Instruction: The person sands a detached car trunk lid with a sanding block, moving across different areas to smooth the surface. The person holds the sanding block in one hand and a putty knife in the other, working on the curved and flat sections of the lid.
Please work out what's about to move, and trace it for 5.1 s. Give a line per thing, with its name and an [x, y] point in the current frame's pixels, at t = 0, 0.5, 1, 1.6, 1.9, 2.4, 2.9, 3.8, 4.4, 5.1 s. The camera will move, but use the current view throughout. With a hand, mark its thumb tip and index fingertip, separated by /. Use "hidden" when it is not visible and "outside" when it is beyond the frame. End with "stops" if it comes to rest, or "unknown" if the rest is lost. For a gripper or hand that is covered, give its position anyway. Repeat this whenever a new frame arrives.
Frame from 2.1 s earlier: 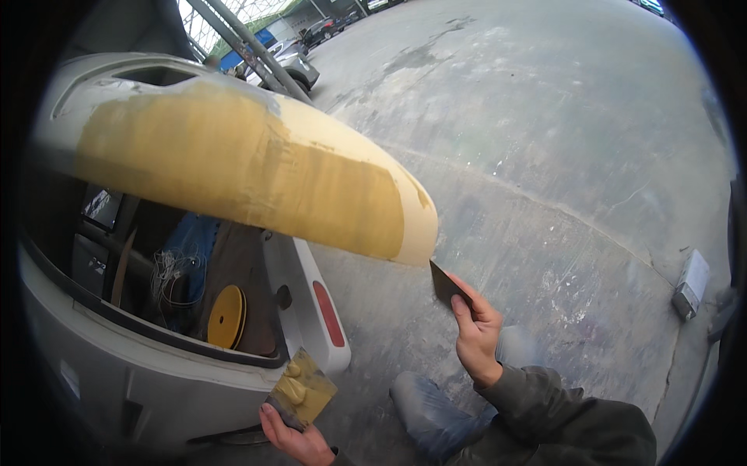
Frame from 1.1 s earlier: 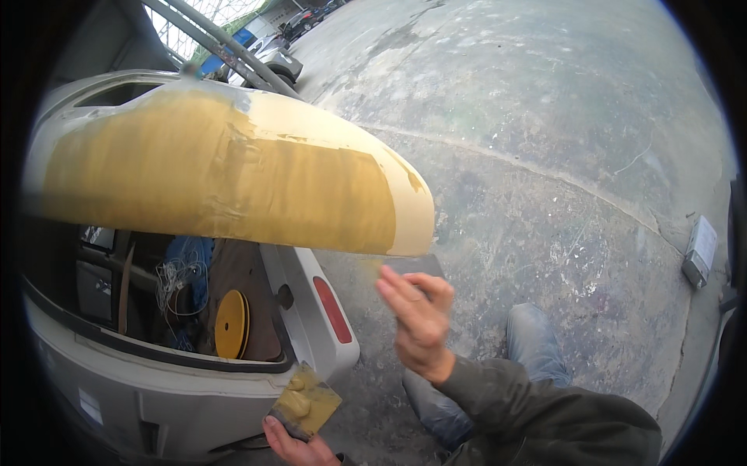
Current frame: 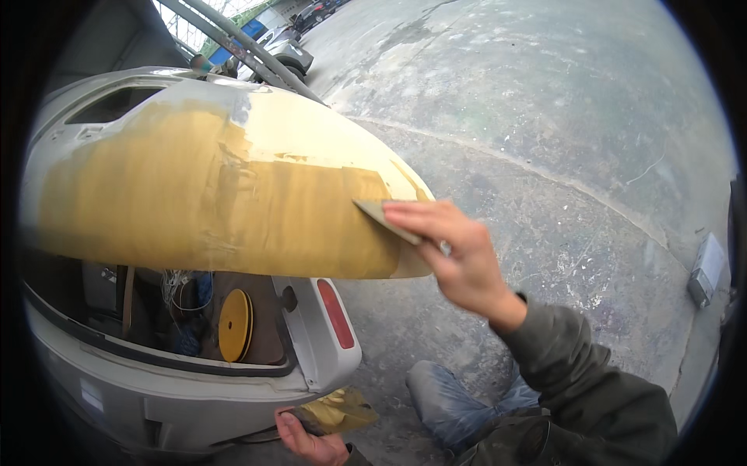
thin metal putty scraper: [388, 219] [409, 288] [444, 350] [492, 273] [413, 173] [395, 164] [414, 210] [416, 293] [479, 308] [428, 203]
metal plate loaded with yellow putty: [331, 412] [333, 408] [366, 361] [359, 357] [352, 375] [352, 373] [348, 377] [339, 392] [341, 378] [340, 386]
left hand: [277, 418]/[284, 399] [281, 418]/[285, 393] [315, 377]/[330, 365] [308, 375]/[323, 366] [306, 386]/[314, 377] [304, 382]/[313, 374] [303, 386]/[309, 375] [297, 407]/[305, 395] [291, 389]/[301, 379] [287, 393]/[289, 374]
right hand: [415, 237]/[386, 211] [404, 320]/[381, 299] [460, 373]/[437, 366] [503, 263]/[493, 254] [435, 182]/[420, 165] [417, 170]/[395, 157] [436, 226]/[412, 206] [428, 312]/[409, 291] [476, 316]/[456, 306] [444, 214]/[424, 197]

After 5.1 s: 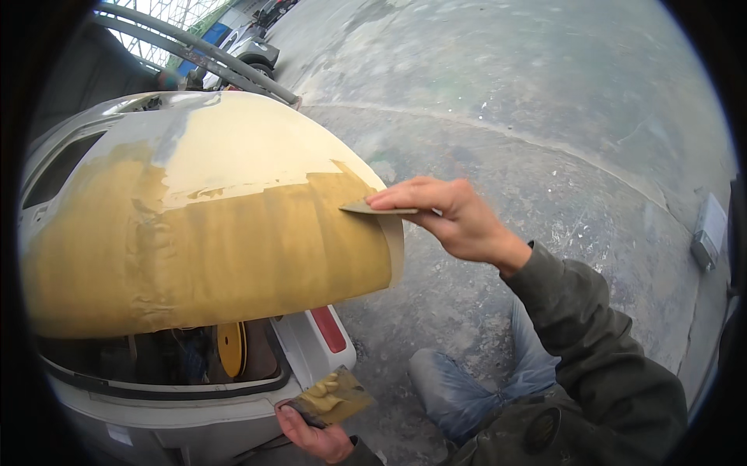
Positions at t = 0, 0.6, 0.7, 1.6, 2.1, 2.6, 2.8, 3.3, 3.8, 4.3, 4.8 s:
thin metal putty scraper: [378, 209] [406, 290] [407, 294] [392, 305] [437, 340] [327, 164] [335, 213] [374, 303] [405, 394] [455, 341] [399, 186]
metal plate loaded with yellow putty: [329, 398] [326, 411] [325, 417] [308, 443] [306, 411] [311, 424] [313, 417] [311, 425] [372, 418] [380, 396] [343, 400]
left hand: [278, 412]/[279, 393] [279, 425]/[279, 406] [278, 430]/[279, 411] [273, 458]/[284, 444] [266, 428]/[270, 409] [268, 438]/[270, 419] [270, 435]/[272, 417] [270, 441]/[275, 425] [316, 419]/[331, 415] [326, 399]/[340, 391] [294, 416]/[305, 402]
right hand: [400, 217]/[372, 203] [409, 314]/[383, 300] [406, 317]/[382, 304] [384, 333]/[368, 314] [434, 348]/[408, 338] [343, 169]/[316, 156] [366, 222]/[329, 208] [369, 326]/[346, 313] [428, 394]/[401, 391] [459, 392]/[439, 394] [421, 196]/[396, 180]

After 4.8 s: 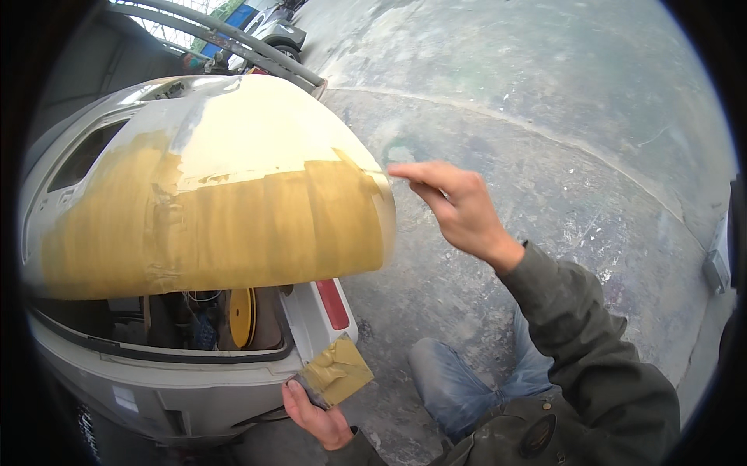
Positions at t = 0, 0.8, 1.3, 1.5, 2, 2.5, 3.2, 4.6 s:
thin metal putty scraper: [394, 175] [380, 189] [409, 248] [406, 267] [395, 365] [431, 183] [376, 194] [363, 151]
metal plate loaded with yellow putty: [333, 374] [332, 368] [328, 373] [326, 378] [367, 388] [322, 391] [332, 387] [318, 387]
left hand: [285, 383]/[297, 372] [288, 374]/[301, 364] [287, 378]/[298, 368] [285, 385]/[295, 372] [322, 380]/[331, 381] [285, 394]/[286, 375] [286, 390]/[287, 371] [271, 385]/[273, 369]
right hand: [415, 185]/[392, 169] [402, 197]/[377, 184] [407, 272]/[386, 258] [402, 292]/[382, 279] [407, 366]/[381, 354] [439, 191]/[419, 177] [392, 208]/[371, 190] [385, 158]/[368, 148]

